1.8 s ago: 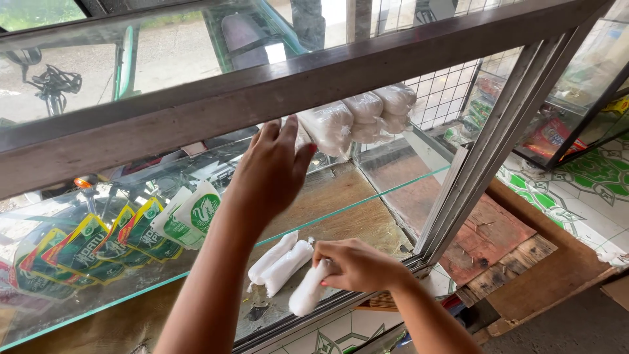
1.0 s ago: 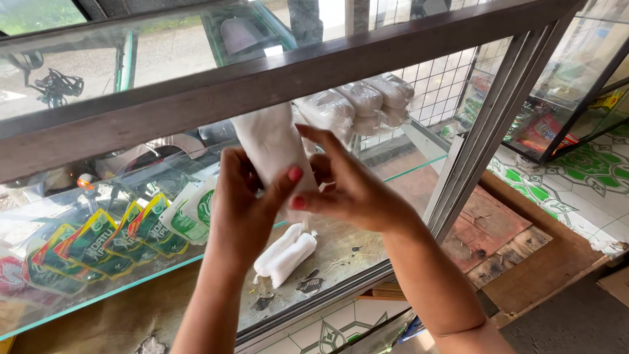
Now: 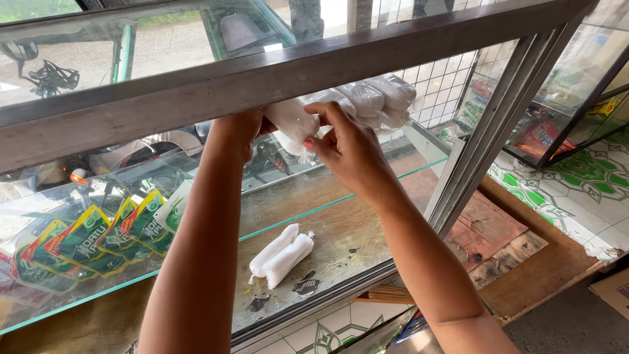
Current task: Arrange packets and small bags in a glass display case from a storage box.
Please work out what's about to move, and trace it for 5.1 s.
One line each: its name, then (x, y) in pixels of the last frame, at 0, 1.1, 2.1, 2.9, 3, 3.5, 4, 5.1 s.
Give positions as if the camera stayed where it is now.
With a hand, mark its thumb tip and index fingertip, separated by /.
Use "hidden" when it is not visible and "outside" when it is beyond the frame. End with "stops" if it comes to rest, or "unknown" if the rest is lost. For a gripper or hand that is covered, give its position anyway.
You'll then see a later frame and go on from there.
small white plastic bag: (293, 120) (287, 142) stops
small white plastic bag: (289, 260) hidden (294, 274) (255, 149) (260, 151) (261, 154) (270, 163) (270, 163)
small white plastic bag: (273, 249) (273, 249) (273, 249) (273, 249) (273, 249) (273, 249) (263, 282) (329, 291)
left hand: (275, 90)/(275, 90) (306, 227)/(300, 183) (295, 287)/(271, 239) (272, 109)/(250, 79) (269, 109)/(249, 83) (262, 122)/(245, 108) (292, 309)/(302, 291) (324, 316)/(304, 281)
right hand: (302, 146)/(307, 111) (288, 271)/(290, 263) (317, 317)/(320, 251) (278, 141)/(274, 112) (273, 154)/(267, 124) (288, 228)/(284, 204) (285, 276)/(266, 263) (346, 295)/(335, 244)

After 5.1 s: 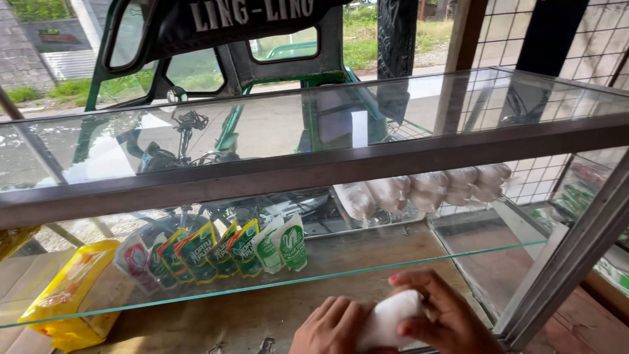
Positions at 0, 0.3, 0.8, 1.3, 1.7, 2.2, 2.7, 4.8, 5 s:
small white plastic bag: (390, 320) (367, 255) (363, 186) (368, 181) (365, 182) (367, 179) (399, 178) hidden hidden
left hand: (383, 341)/(369, 304) (368, 255)/(345, 248) (344, 167)/(327, 168) (352, 169)/(335, 163) (336, 213)/(325, 201) (385, 192)/(373, 173) (405, 196)/(397, 169) outside outside
right hand: (406, 329)/(399, 282) (393, 306)/(401, 227) (397, 196)/(401, 169) (384, 189)/(382, 162) (384, 190)/(386, 163) (381, 190)/(388, 166) (410, 184)/(417, 165) outside outside

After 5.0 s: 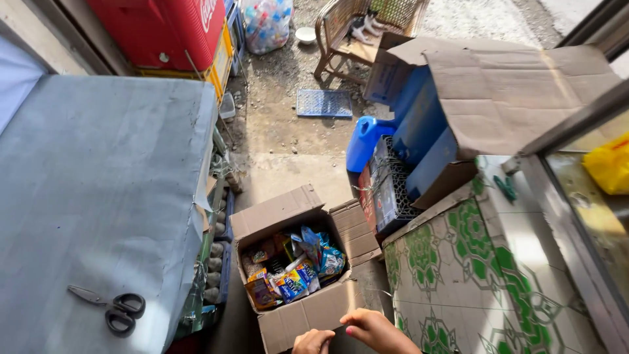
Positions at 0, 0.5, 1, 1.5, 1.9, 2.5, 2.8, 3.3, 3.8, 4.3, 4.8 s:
small white plastic bag: hidden (291, 261) hidden hidden hidden (265, 303) (271, 328) (269, 318) (273, 330) (274, 332) (274, 324)
blue Nestea sachets: (296, 281) (296, 281) (296, 281) (296, 281) (296, 281) (288, 283) (297, 300) (291, 259) (278, 253) stops
orange and purple sachets: (262, 289) (262, 289) (262, 289) (262, 289) (262, 289) (262, 289) (262, 289) (262, 289) (262, 288) (293, 259) (307, 231)
red and white packet: hidden hidden hidden hidden (257, 244) (257, 244) (257, 244) (257, 244) (257, 244) (257, 244) (279, 275)
left hand: (329, 339)/(332, 334) (276, 307)/(276, 302) (269, 280)/(267, 273) (277, 279)/(277, 276) (277, 286)/(277, 282) (267, 294)/(271, 290) (274, 325)/(277, 321) (271, 310)/(274, 307) (273, 324)/(277, 321) (274, 326)/(278, 323) (273, 316)/(278, 316)
right hand: (348, 334)/(344, 324) (295, 300)/(293, 295) (292, 284)/(288, 275) (301, 288)/(296, 280) (303, 278)/(298, 275) (288, 294)/(283, 274) (303, 307)/(291, 281) (290, 253)/(291, 254) (256, 299)/(264, 272) (294, 254)/(297, 243) (298, 295)/(296, 281)

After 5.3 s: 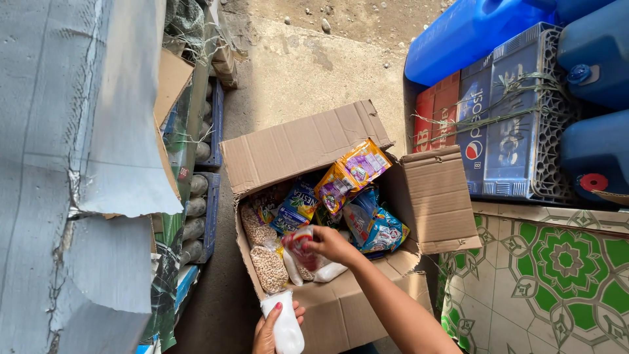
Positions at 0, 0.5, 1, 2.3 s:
small white plastic bag: (283, 323) (281, 319) (285, 313) (312, 308)
red and white packet: (304, 248) (260, 219) stops
clear bag of beans: (306, 258) (310, 265) (273, 204) (273, 204)
left hand: (279, 304)/(286, 297) (280, 303)/(283, 293) (284, 297)/(285, 291) (319, 311)/(312, 291)
right hand: (304, 245)/(304, 237) (319, 261)/(311, 253) (297, 234)/(295, 227) (309, 256)/(309, 256)

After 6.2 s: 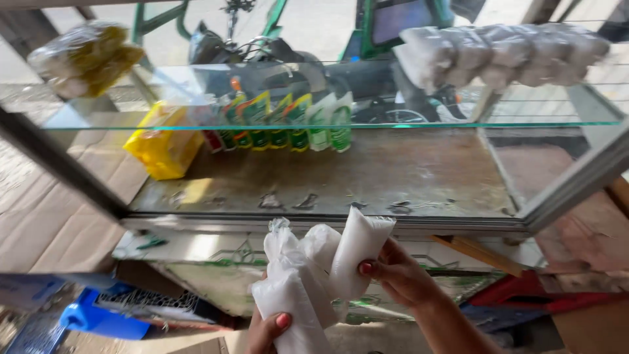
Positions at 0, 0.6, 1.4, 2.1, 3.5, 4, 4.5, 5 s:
small white plastic bag: hidden (410, 211) (397, 188) (441, 172) (381, 65) (377, 73) (380, 73) (424, 46)
small white plastic bag: (358, 252) (463, 188) (433, 173) (438, 163) (438, 163) (438, 163) (438, 163) (439, 174)
small white plastic bag: hidden (401, 172) (388, 168) (431, 144) stops
small white plastic bag: hidden (425, 180) (430, 204) hidden hidden hidden (470, 141) (470, 141)
right hand: (367, 265)/(355, 232) (440, 202)/(430, 186) (421, 185)/(419, 175) (446, 195)/(440, 177) (433, 190)/(430, 174) (432, 189)/(432, 176) (429, 178)/(438, 174) (422, 179)/(428, 182)

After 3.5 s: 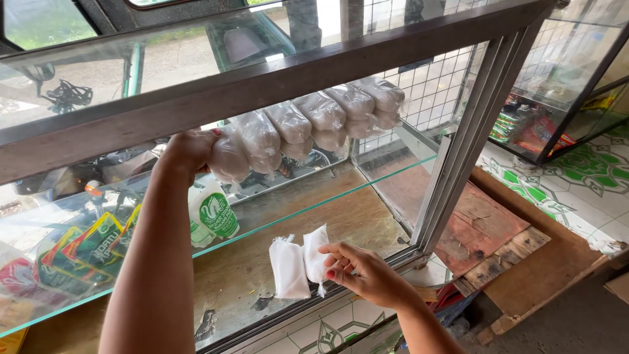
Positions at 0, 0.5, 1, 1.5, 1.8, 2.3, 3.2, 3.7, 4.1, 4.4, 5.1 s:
small white plastic bag: (226, 155) (228, 161) (227, 165) (219, 172) stops
small white plastic bag: (316, 255) (316, 255) (316, 255) (320, 268) (296, 291) (262, 283) (268, 294) (263, 290) (216, 166) (219, 153) (218, 156)
left hand: (207, 132)/(192, 126) (212, 138)/(206, 142) (217, 146)/(209, 149) (298, 282)/(298, 265) (306, 292)/(291, 274) (255, 283)/(242, 270) (257, 300)/(243, 286) outside/(241, 332) (205, 133)/(196, 120) (196, 106)/(186, 94) (188, 125)/(182, 121)
right hand: (328, 274)/(321, 251) (330, 266)/(327, 247) (328, 243)/(337, 232) (319, 253)/(328, 251) (319, 281)/(314, 271) (305, 293)/(293, 251) (313, 292)/(298, 244) (284, 339)/(280, 296) (302, 338)/(285, 300) (315, 293)/(308, 266) (321, 288)/(326, 252)

